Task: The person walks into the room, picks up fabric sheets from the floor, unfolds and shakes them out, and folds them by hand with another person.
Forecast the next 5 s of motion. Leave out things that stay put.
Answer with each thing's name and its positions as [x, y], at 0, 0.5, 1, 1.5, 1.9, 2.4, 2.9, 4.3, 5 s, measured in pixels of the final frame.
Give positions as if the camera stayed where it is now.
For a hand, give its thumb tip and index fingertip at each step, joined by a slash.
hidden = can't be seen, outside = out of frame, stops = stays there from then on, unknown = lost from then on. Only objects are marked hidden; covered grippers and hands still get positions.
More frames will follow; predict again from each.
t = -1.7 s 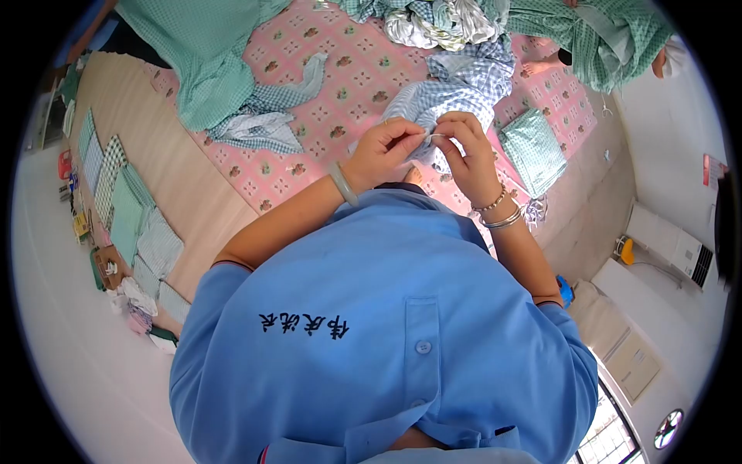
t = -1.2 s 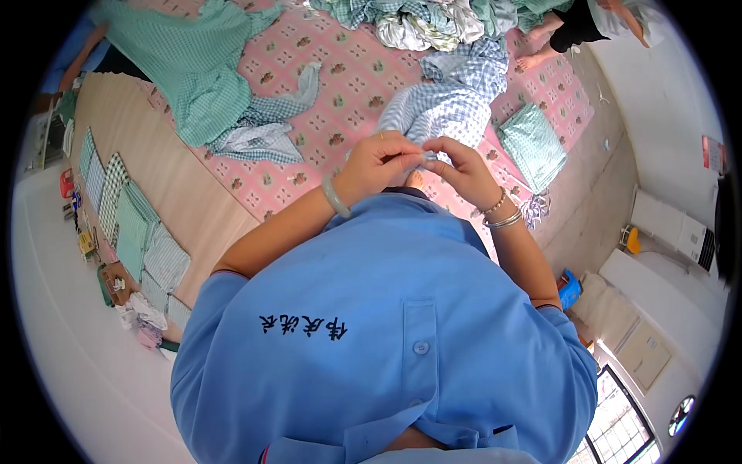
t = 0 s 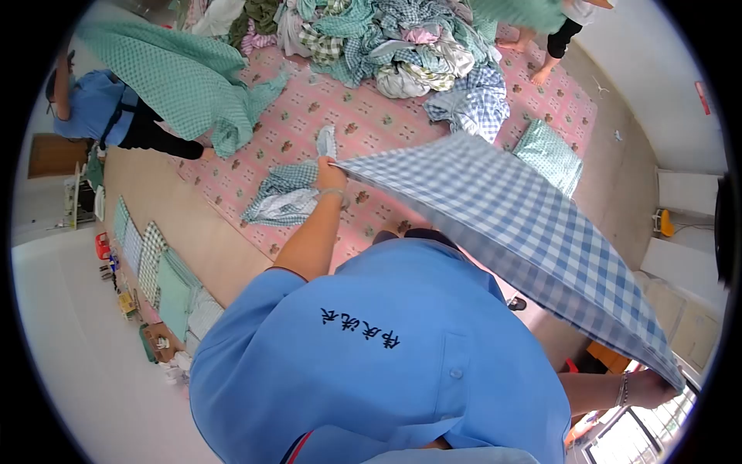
blue and white checked sheet: [504, 209] [482, 209] [444, 221] [282, 268] [213, 212] [288, 207] [298, 208] [279, 212] [240, 232]
left hand: [335, 163]/[334, 159] [349, 202]/[346, 198] unknown
right hand: [679, 380]/[682, 367] [527, 344]/[523, 344] unknown

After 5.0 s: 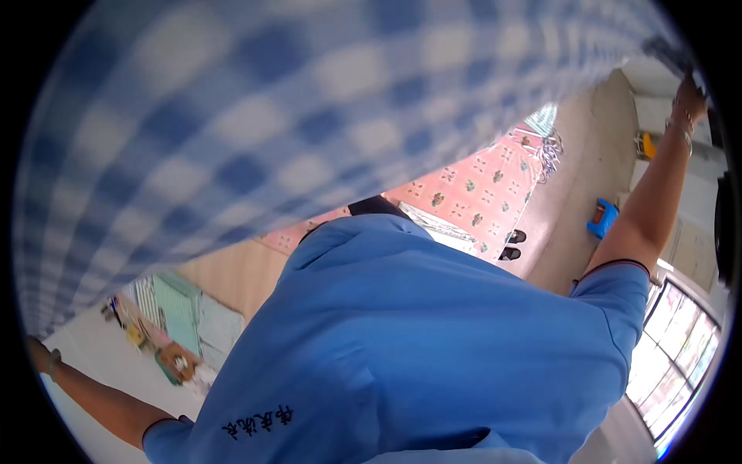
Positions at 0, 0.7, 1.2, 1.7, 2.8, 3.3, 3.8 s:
blue and white checked sheet: [278, 116] [233, 278] [187, 274] [208, 246] [270, 195] [296, 180] [297, 178]
right hand: [666, 74]/[668, 74] [335, 233]/[337, 231] [533, 19]/[542, 14] [559, 119]/[562, 108] [354, 132]/[357, 132] [318, 133]/[316, 130] [309, 188]/[306, 189]

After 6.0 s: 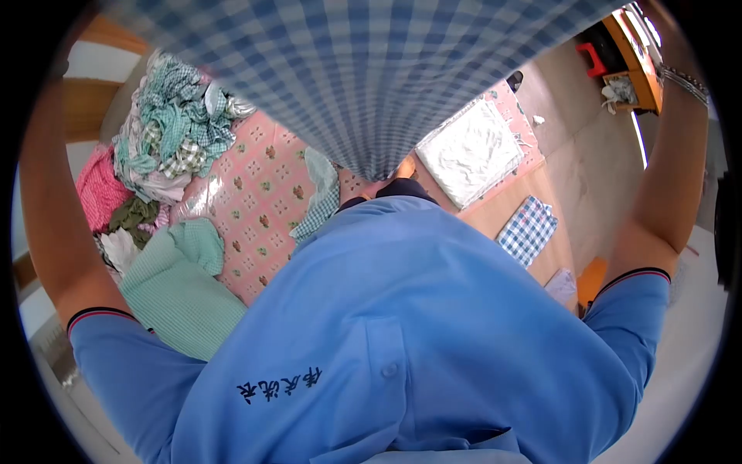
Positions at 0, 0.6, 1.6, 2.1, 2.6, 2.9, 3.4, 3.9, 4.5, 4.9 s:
blue and white checked sheet: [365, 64] outside hidden hidden outside outside outside [448, 10] [437, 32] [463, 41]

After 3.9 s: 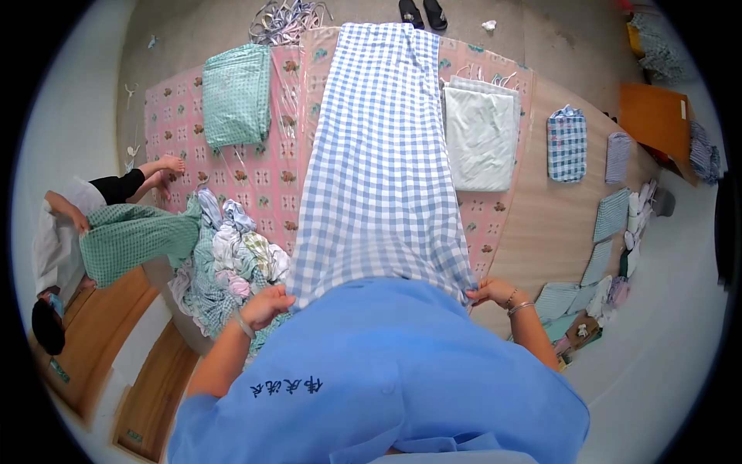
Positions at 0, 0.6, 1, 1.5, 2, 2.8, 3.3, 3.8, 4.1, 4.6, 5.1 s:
blue and white checked sheet: [380, 168] [378, 154] [389, 88] [387, 107] [387, 109] [380, 94] [379, 103] stops
left hand: [294, 297]/[301, 296] [299, 237]/[306, 235] [324, 35]/[323, 37] [344, 124]/[332, 130] [348, 139]/[338, 141] [326, 79]/[329, 82] [346, 112]/[332, 116] [336, 171]/[335, 173] [325, 200]/[328, 203] [291, 270]/[296, 267] [360, 344]/[363, 340]
right hand: [468, 290]/[470, 295] [464, 253]/[461, 257] [475, 59]/[478, 61] [422, 143]/[428, 146] [414, 142]/[429, 145] [433, 79]/[436, 79] [414, 117]/[424, 117] [434, 189]/[434, 191] [440, 216]/[438, 220] [412, 154]/[413, 153] [322, 208]/[325, 199]

